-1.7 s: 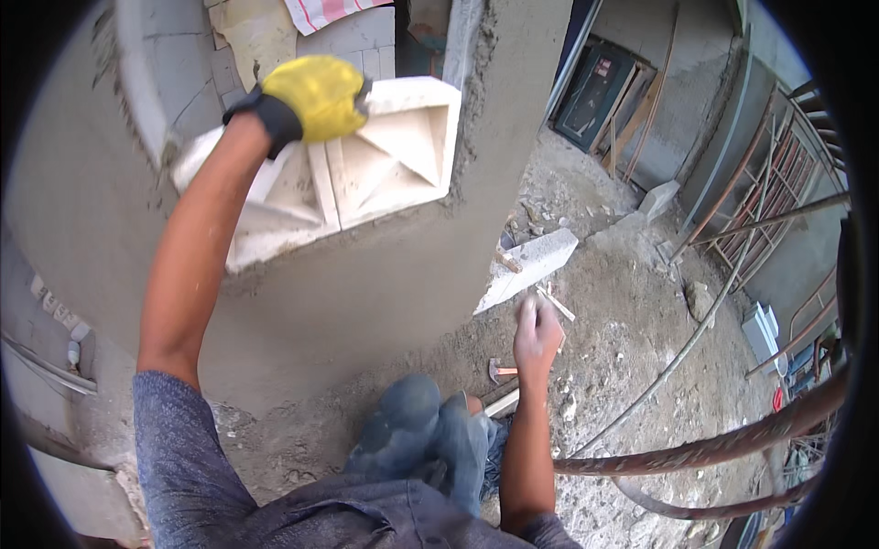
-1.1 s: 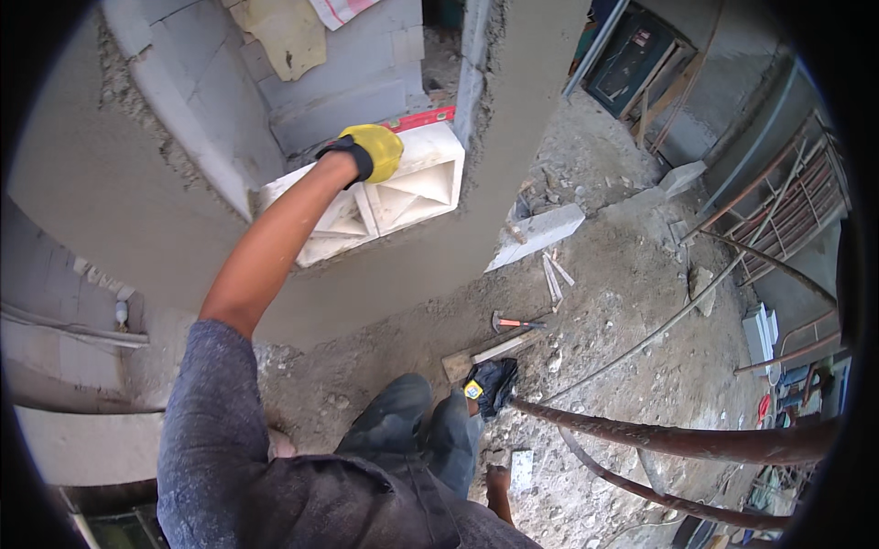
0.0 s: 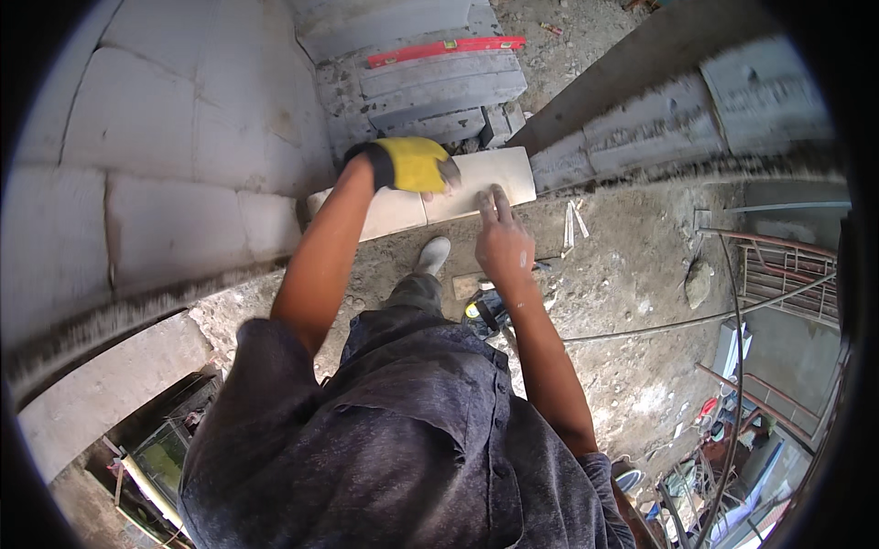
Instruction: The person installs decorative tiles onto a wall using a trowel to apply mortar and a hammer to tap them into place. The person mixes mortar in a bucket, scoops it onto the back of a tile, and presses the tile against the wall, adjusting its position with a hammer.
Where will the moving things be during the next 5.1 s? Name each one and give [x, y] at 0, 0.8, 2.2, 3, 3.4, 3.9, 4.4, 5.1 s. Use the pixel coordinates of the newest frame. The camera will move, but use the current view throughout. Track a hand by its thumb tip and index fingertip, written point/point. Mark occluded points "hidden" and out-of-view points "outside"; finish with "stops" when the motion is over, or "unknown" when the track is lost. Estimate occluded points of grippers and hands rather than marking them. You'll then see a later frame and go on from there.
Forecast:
left hand: [441, 182]/[435, 169] [411, 177]/[413, 172] [404, 187]/[403, 180] [396, 170]/[389, 151] [391, 157]/[392, 145] [390, 135]/[360, 109] [398, 145]/[373, 116] [432, 170]/[407, 132]
right hand: [490, 230]/[486, 195] [496, 239]/[486, 202] [513, 330]/[511, 325] [487, 357]/[489, 351] [461, 392]/[460, 386] [459, 414]/[459, 408] [504, 295]/[500, 293] [505, 230]/[497, 224]

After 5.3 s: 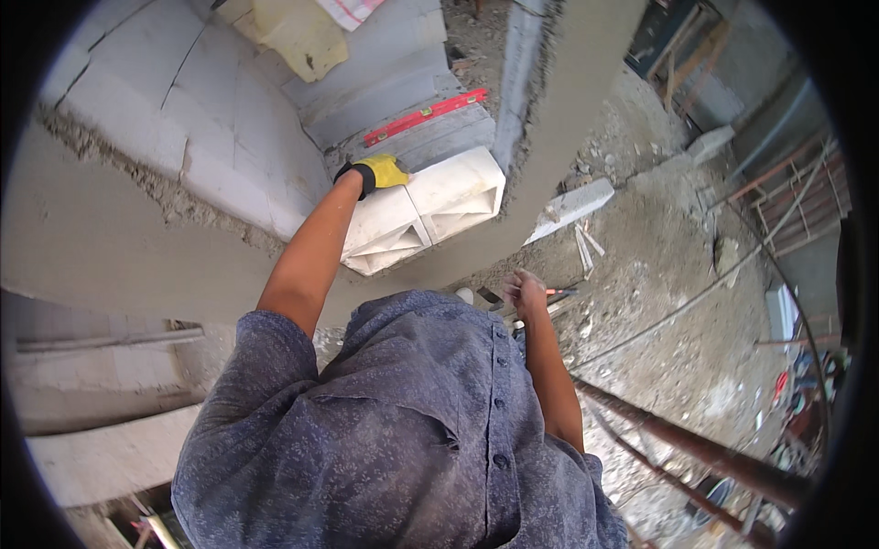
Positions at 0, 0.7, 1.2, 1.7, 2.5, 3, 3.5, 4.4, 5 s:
left hand: [412, 181]/[401, 169] [406, 170]/[396, 168] [402, 166]/[393, 163] [408, 174]/[389, 165] [414, 179]/[403, 173] [421, 167]/[415, 162] [421, 174]/[411, 170] [365, 345]/[353, 341] [465, 441]/[468, 443]
right hand: [520, 271]/[515, 270] [506, 454]/[504, 454] [518, 426]/[515, 424] [513, 447]/[509, 446] [553, 342]/[550, 343] [529, 376]/[533, 373] [483, 218]/[447, 158] [477, 203]/[430, 155] [470, 203]/[424, 152]

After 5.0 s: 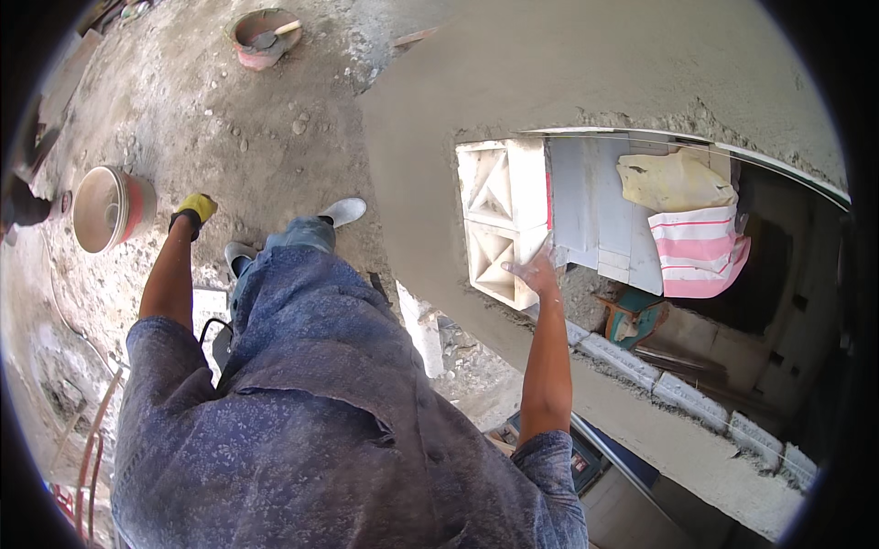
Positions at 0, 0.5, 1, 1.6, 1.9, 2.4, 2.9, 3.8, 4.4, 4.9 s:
white decorative ventilation block: [507, 262] [503, 262] [506, 267] [486, 272] [471, 286] [465, 306] [516, 331] [510, 283] [503, 283] [501, 276]
left hand: [218, 206]/[214, 207] [242, 196]/[238, 196] [238, 190]/[232, 191] [316, 201]/[314, 190] [360, 254]/[361, 234] [435, 294]/[458, 255] [490, 302]/[535, 261] [461, 304]/[463, 297] [457, 300]/[459, 295] [456, 291]/[457, 287]
right hand: [504, 268]/[552, 239] [508, 270]/[554, 237] [515, 279]/[558, 245] [496, 292]/[539, 250] [488, 302]/[540, 265] [465, 359]/[532, 334] [539, 389]/[626, 314] [526, 310]/[575, 258] [517, 298]/[563, 256] [516, 287]/[561, 249]

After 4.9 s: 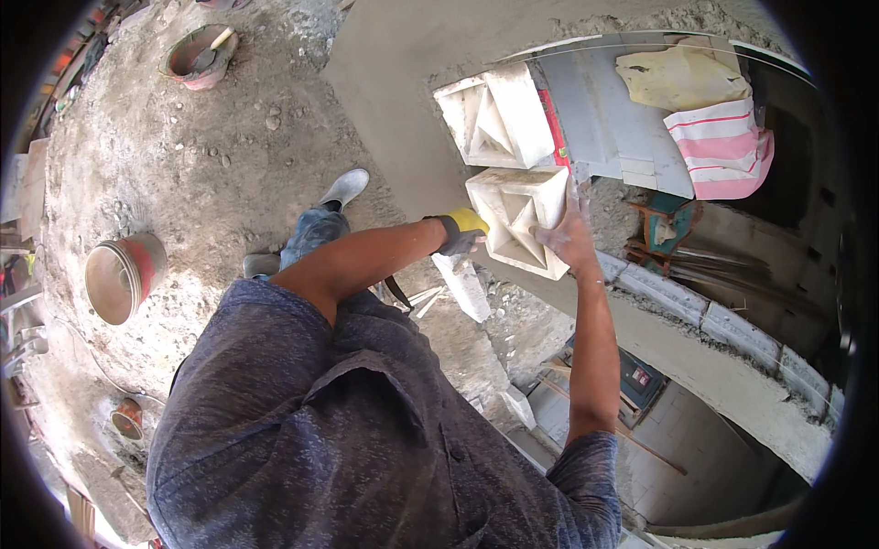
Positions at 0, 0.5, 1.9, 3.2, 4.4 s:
white decorative ventilation block: [519, 220] [519, 221] [522, 205] [515, 205] [521, 201]
left hand: [476, 244]/[477, 240] [479, 246]/[477, 240] [483, 234]/[486, 225] [482, 222]/[481, 224] [414, 217]/[413, 214]
right hand: [537, 231]/[576, 179] [536, 236]/[576, 186] [536, 215]/[567, 166] [528, 212]/[561, 165] [514, 211]/[555, 163]

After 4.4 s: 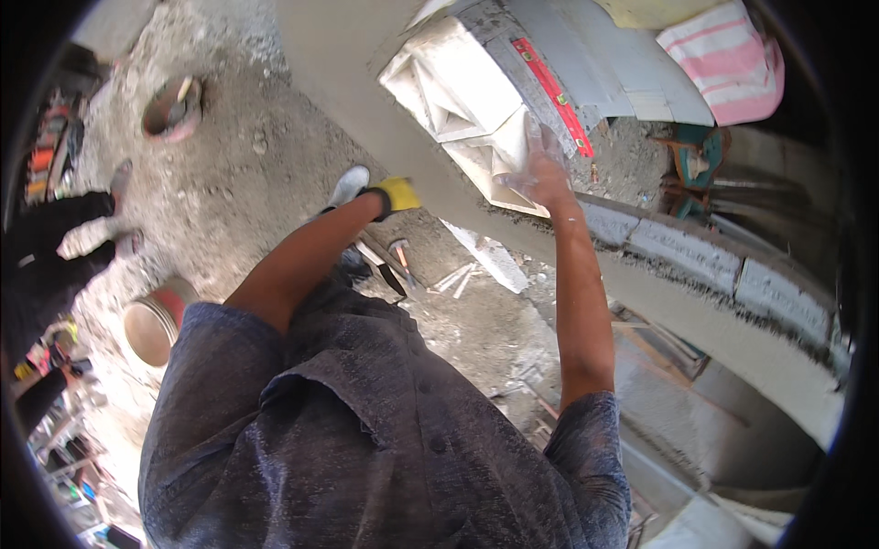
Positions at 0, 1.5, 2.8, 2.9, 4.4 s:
left hand: [406, 205]/[405, 201] [176, 198]/[174, 192] outside outside [186, 340]/[183, 323]
right hand: [498, 177]/[530, 111] [264, 341]/[264, 340] [291, 419]/[289, 416] [297, 428]/[295, 424] [283, 420]/[284, 417]

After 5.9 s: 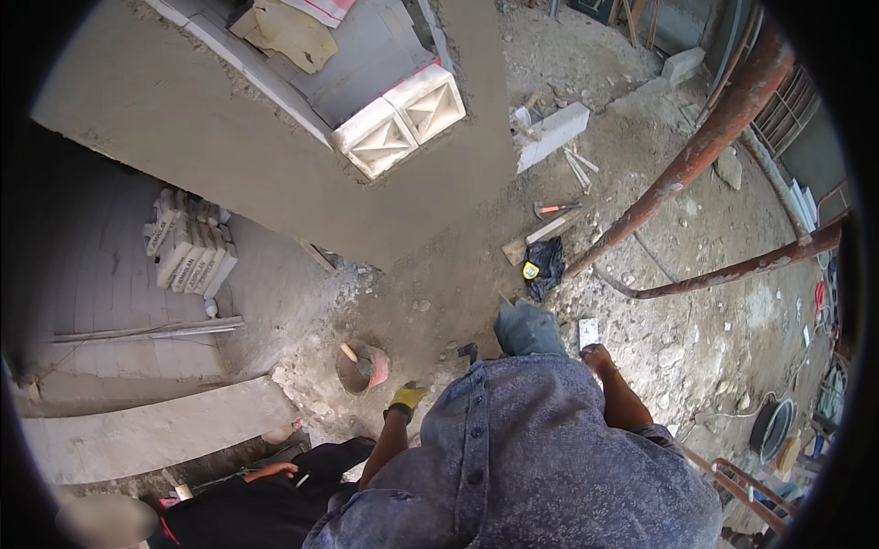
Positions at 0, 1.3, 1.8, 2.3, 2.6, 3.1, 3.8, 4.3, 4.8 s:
left hand: [415, 397]/[409, 392] [393, 130]/[382, 101] [395, 138]/[390, 116] [380, 79]/[382, 76] [431, 42]/[438, 45] [476, 154]/[491, 155] [503, 230]/[499, 219] [562, 244]/[562, 245] [641, 122]/[652, 127]
right hand: [569, 355]/[569, 356] [419, 103]/[410, 85] [432, 113]/[398, 90] [397, 80]/[398, 70] [497, 186]/[501, 191] [425, 397]/[424, 401] [463, 452]/[459, 453] [559, 418]/[560, 419] [511, 466]/[504, 462]

